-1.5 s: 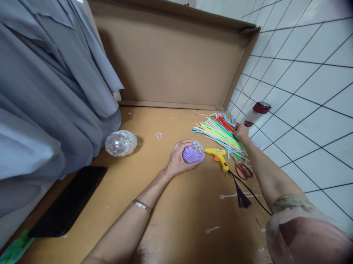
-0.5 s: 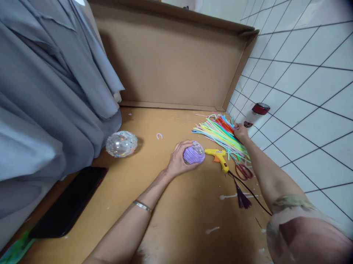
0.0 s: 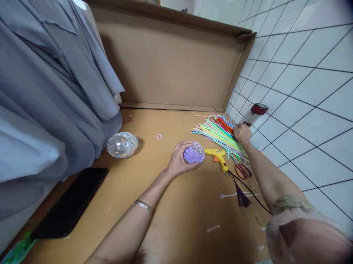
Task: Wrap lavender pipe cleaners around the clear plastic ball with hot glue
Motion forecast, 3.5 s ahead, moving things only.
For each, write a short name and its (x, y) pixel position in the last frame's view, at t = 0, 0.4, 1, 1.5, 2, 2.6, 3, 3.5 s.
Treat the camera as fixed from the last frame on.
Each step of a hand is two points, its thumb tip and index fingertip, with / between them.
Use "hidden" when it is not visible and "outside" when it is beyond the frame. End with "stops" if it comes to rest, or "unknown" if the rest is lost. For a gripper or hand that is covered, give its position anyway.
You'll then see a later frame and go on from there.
yellow hot glue gun: (218, 155) (218, 155) (218, 155) (218, 155) (218, 155) (216, 153) (218, 153) (220, 135)
lavender pipe cleaner: hidden (259, 103) (283, 88) (272, 136) (245, 195) outside stops
right hand: (237, 128)/(236, 128) (257, 121)/(249, 118) (262, 103)/(252, 102) (242, 138)/(234, 138) (208, 169)/(205, 173) (214, 160)/(217, 158) (215, 157)/(225, 155) (216, 141)/(223, 137)

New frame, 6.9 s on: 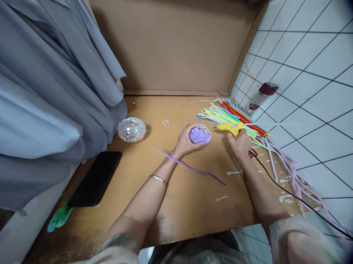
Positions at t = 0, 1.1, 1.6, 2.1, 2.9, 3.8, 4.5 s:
yellow hot glue gun: (232, 128) (219, 117) (218, 118) (218, 119) (217, 119) (218, 118) (222, 117)
right hand: (229, 133)/(237, 132) (221, 126)/(226, 119) (222, 127)/(225, 121) (221, 127)/(225, 122) (222, 128)/(224, 124) stops

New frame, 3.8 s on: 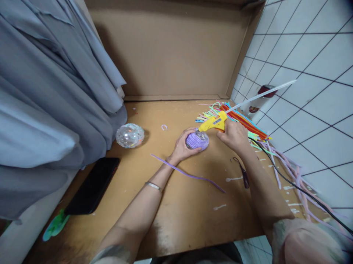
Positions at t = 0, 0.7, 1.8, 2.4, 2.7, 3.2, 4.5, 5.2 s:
yellow hot glue gun: (216, 122) (220, 121) (222, 136) (227, 141) stops
lavender pipe cleaner: (189, 175) (189, 175) (189, 175) (164, 163) (208, 195) (242, 172) (230, 188) (227, 189)
right hand: (220, 131)/(222, 128) (218, 131)/(222, 129) (222, 135)/(227, 136) (168, 169)/(162, 167) (185, 153)/(173, 147) (208, 139)/(205, 138) (205, 144)/(201, 143) (203, 144)/(198, 142)

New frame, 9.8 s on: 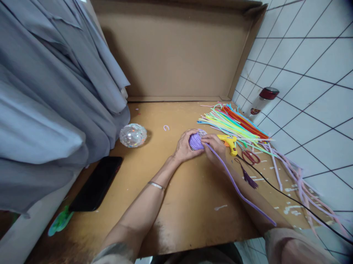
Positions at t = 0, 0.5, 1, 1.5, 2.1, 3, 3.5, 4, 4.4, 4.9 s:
lavender pipe cleaner: (236, 186) (235, 184) (235, 183) (223, 186) (210, 187) (209, 190) (208, 188) (211, 184) (208, 190) (202, 185)
right hand: (204, 143)/(200, 144) (203, 143)/(199, 143) (203, 142)/(200, 143) (203, 143)/(199, 144) (203, 144)/(200, 146) (201, 144)/(199, 145) (201, 144)/(198, 144) (198, 141)/(195, 143) (198, 141)/(196, 142) (210, 141)/(207, 135)

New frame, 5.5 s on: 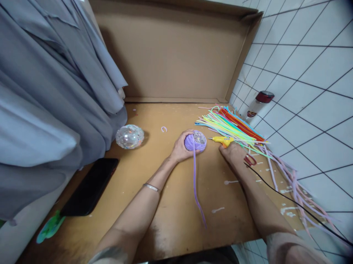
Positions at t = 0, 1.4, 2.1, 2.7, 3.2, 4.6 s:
yellow hot glue gun: (223, 142) (214, 125) (213, 125) (218, 123) (218, 137) (213, 139)
lavender pipe cleaner: (195, 182) (197, 183) (197, 183) (198, 183) (198, 183) (259, 153)
right hand: (222, 146)/(231, 147) (215, 132)/(220, 129) (213, 133)/(219, 130) (218, 130)/(225, 128) (217, 140)/(225, 139) (203, 134)/(199, 135)

